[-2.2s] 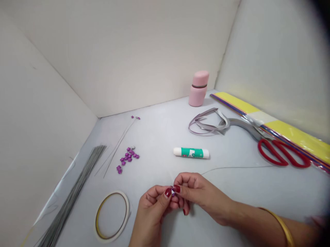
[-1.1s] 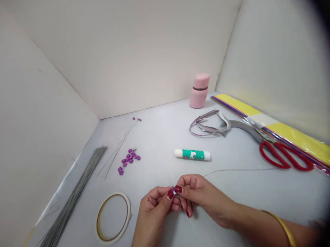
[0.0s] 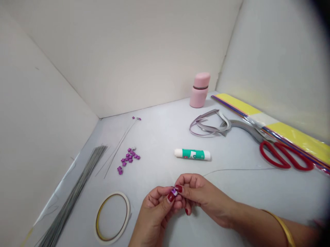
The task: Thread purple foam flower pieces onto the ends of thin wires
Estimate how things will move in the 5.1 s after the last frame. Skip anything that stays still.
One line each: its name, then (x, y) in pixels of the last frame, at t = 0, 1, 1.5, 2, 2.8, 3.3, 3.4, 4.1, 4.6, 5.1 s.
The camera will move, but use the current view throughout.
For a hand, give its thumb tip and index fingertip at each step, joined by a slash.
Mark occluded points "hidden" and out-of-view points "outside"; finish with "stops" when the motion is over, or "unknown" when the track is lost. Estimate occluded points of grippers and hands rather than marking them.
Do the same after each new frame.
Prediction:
left hand: (175, 194)/(173, 191) (175, 192)/(176, 189) (177, 195)/(178, 193) (176, 195)/(178, 193) (175, 194)/(177, 193) (175, 193)/(180, 197) (174, 194)/(178, 197) (175, 194)/(180, 197) (174, 193)/(178, 193) (173, 190)/(175, 188)
right hand: (176, 187)/(176, 193) (177, 189)/(180, 194) (176, 195)/(181, 196) (177, 193)/(181, 196) (178, 189)/(181, 197) (177, 193)/(181, 198) (177, 195)/(181, 199) (178, 192)/(182, 199) (176, 195)/(181, 199) (177, 191)/(174, 195)

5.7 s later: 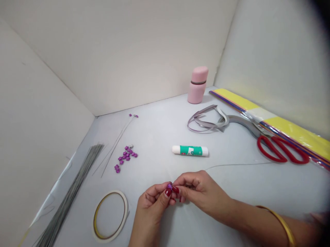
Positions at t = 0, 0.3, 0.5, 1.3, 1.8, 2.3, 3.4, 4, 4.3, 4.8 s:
small purple flower piece: (170, 187) (170, 187) (170, 187) (170, 186) (171, 187) (163, 182) (158, 179) (162, 183) (164, 185) (168, 189)
thin grey wire: (229, 165) (229, 165) (229, 165) (229, 165) (229, 165) hidden (254, 185) (251, 193) (260, 208) (246, 204)
left hand: (172, 188)/(173, 188) (172, 189)/(174, 188) (173, 189)/(175, 189) (173, 189)/(174, 188) (172, 189)/(175, 186) (165, 186)/(165, 180) (158, 186)/(157, 177) unknown
right hand: (175, 190)/(173, 196) (174, 190)/(173, 196) (176, 189)/(175, 197) (175, 190)/(173, 197) (178, 190)/(174, 199) (176, 187)/(176, 193) (193, 173)/(193, 178) (242, 190)/(234, 191) (232, 194)/(224, 197) (187, 194)/(184, 204)

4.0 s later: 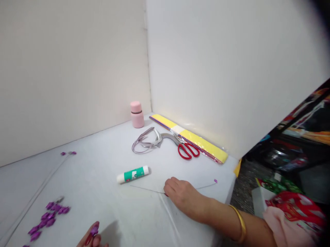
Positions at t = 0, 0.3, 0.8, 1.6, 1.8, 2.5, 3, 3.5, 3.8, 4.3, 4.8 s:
small purple flower piece: (98, 231) (99, 232) (101, 235) (108, 231) (108, 232) (108, 232) (109, 232) (109, 234) (110, 234) stops
thin grey wire: (173, 193) (171, 203) (155, 206) (149, 192) (149, 192) (150, 192) (149, 191) (148, 190) (150, 190) stops
right hand: (173, 193)/(169, 197) (163, 202)/(159, 208) (125, 226)/(124, 241) (130, 219)/(122, 232) (130, 222)/(122, 234) (130, 222)/(123, 233) (130, 220)/(123, 232) (131, 217)/(124, 231) (132, 219)/(124, 231) (133, 219)/(125, 231) (134, 219)/(128, 233)

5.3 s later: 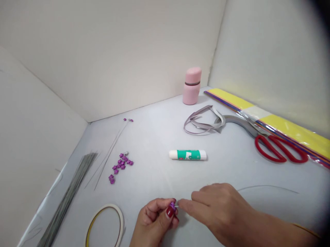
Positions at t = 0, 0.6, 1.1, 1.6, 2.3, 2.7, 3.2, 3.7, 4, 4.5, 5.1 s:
small purple flower piece: (173, 206) (170, 204) (169, 203) (166, 212) (167, 213) (167, 212) (164, 208) (164, 210) (161, 207) (159, 219) (162, 220)
thin grey wire: (238, 190) (240, 191) (243, 195) (246, 205) (242, 201) (240, 200) (239, 198) (244, 201) (250, 205) (254, 216) (246, 200)
left hand: (175, 208)/(174, 205) (169, 204)/(169, 193) (166, 206)/(168, 195) (167, 214)/(164, 206) (169, 216)/(166, 213) (170, 215)/(167, 213) (163, 211)/(162, 202) (159, 210)/(159, 197) (153, 209)/(158, 196) (161, 224)/(159, 208) (163, 223)/(163, 211)
right hand: (195, 203)/(189, 213) (196, 201)/(186, 208) (196, 203)/(181, 204) (194, 211)/(183, 216) (195, 216)/(190, 227) (194, 216)/(189, 227) (189, 208)/(182, 212) (191, 210)/(181, 213) (193, 211)/(179, 211) (192, 226)/(184, 228) (198, 216)/(188, 230)

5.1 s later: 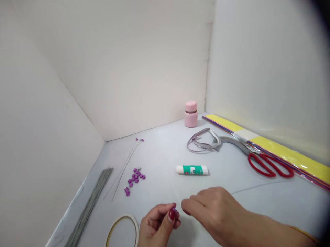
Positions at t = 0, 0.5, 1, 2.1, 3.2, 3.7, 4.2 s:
small purple flower piece: (175, 213) (173, 211) (172, 209) (171, 203) stops
thin grey wire: (231, 194) (227, 192) (224, 191) (222, 190) (222, 189) (221, 190) (220, 193)

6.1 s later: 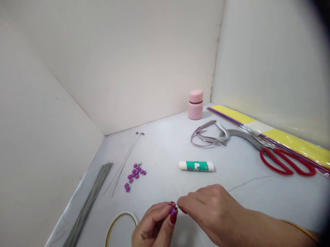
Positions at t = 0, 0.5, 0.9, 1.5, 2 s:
small purple flower piece: (173, 206) (174, 204) (176, 209) (180, 216) (180, 217)
thin grey wire: (227, 191) (230, 191) (240, 197) (249, 216) (257, 209)
right hand: (198, 209)/(188, 218) (192, 204)/(191, 214) (205, 214)/(200, 216) (209, 233)/(184, 220) (213, 217)/(194, 206)

